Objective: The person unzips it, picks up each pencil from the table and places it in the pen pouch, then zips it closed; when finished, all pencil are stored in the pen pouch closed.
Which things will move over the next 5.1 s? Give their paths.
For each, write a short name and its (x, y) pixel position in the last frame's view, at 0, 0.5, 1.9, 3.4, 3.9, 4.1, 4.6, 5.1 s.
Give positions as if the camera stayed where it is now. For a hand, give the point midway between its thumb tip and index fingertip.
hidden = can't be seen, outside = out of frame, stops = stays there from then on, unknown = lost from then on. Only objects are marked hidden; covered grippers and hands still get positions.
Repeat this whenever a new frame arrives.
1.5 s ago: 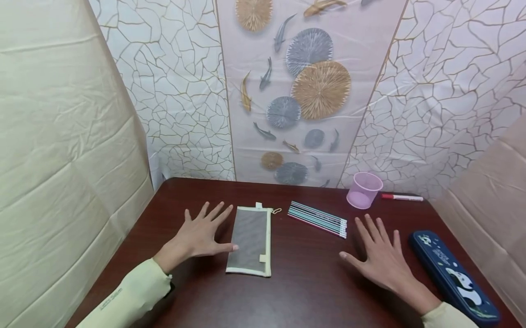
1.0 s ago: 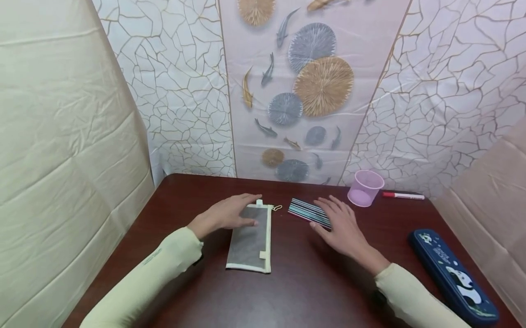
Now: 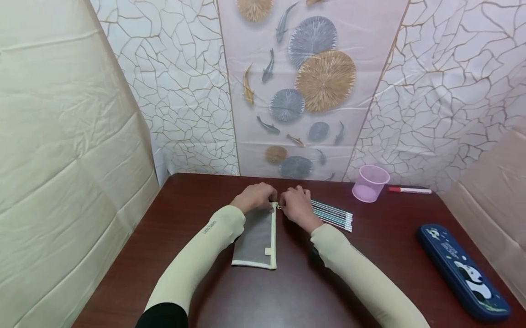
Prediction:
mesh zipper pen pouch: (256, 237) (262, 240) (251, 224) (266, 238) (265, 238) (265, 238) (264, 240) (266, 233)
left hand: (279, 206) (279, 203) (266, 188) (288, 194) (289, 222) (288, 220) (281, 217) (263, 208)
right hand: (286, 204) (286, 205) (285, 254) (292, 218) (289, 216) (286, 216) (284, 218) (295, 217)

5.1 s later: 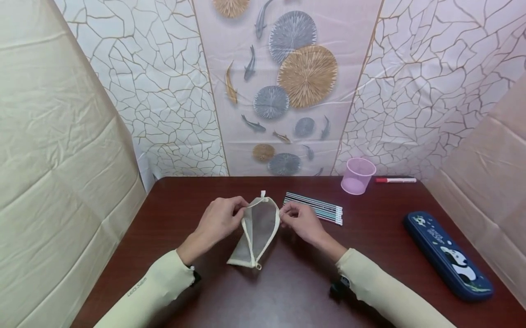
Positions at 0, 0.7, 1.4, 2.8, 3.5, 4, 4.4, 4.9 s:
mesh zipper pen pouch: (256, 233) (262, 233) (266, 232) (249, 241) stops
teal striped pencil: (314, 200) (314, 200) (314, 200) (314, 200) (314, 200) (315, 199) (314, 180) (305, 167)
left hand: (252, 208) (244, 217) (251, 217) (253, 219) stops
right hand: (285, 215) (291, 212) (292, 207) (325, 199) (325, 199) (325, 199) (324, 183) (313, 175)

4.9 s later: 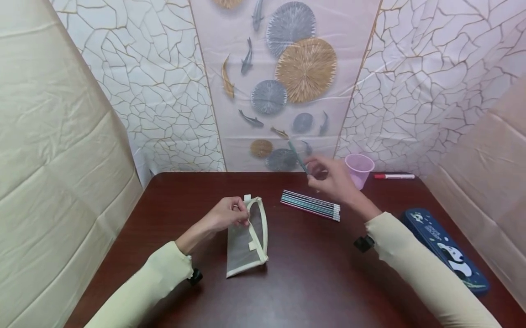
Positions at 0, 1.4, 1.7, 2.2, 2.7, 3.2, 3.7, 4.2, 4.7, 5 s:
mesh zipper pen pouch: (247, 237) (248, 236) (247, 237) (246, 235) (247, 234) (256, 230) stops
teal striped pencil: (302, 164) (265, 218) (263, 218) (260, 217) (256, 219) (258, 218) (259, 216) stops
right hand: (311, 172) (270, 220) (269, 222) (267, 224) (274, 214) (308, 187) (321, 192) (317, 197) stops

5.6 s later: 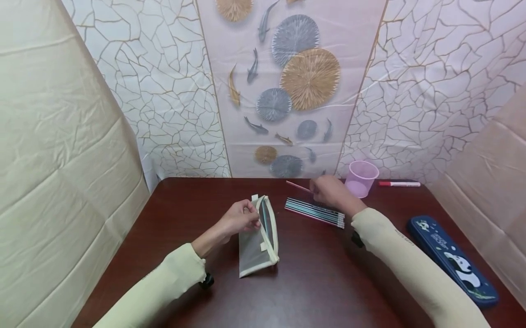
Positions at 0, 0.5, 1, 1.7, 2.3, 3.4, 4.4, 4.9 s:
mesh zipper pen pouch: (258, 237) (260, 237) (264, 237) (265, 238) (265, 239) (266, 240) (269, 238) (269, 236)
pink striped pencil: (311, 191) (293, 196) (288, 208) (285, 212) (286, 218) (281, 219) hidden hidden
left hand: (262, 215) (267, 214) (274, 214) stops
right hand: (319, 193) (297, 193) (291, 202) (289, 214) (290, 218) (285, 221) (282, 223) (308, 195)

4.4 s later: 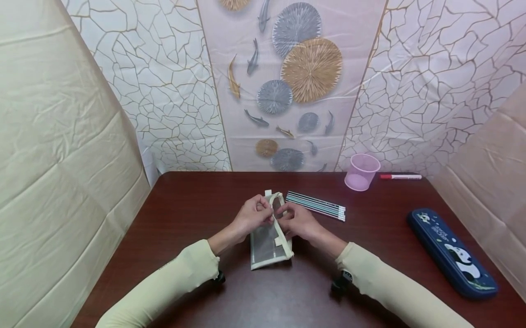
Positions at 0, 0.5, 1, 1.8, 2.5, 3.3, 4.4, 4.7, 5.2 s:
dark striped pencil: (316, 200) (316, 200) (316, 200) (316, 200) (315, 193) (300, 192) (285, 214) (281, 213) hidden
left hand: (276, 210) (272, 208) (273, 209) (268, 205) (269, 203) (270, 201) (273, 203) stops
right hand: (283, 217) (310, 189) (321, 186) (326, 198) (324, 194) (305, 193) (287, 208) (284, 210) (281, 213)

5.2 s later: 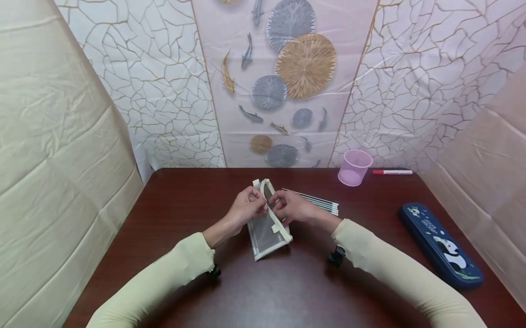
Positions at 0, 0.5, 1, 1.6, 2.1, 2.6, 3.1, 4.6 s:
dark striped pencil: (312, 198) (312, 198) (312, 198) (312, 198) (311, 194) (299, 190) (292, 201) hidden
right hand: (276, 208) (296, 187) (318, 188) (319, 195) (319, 195) (310, 193) (300, 201) (282, 203)

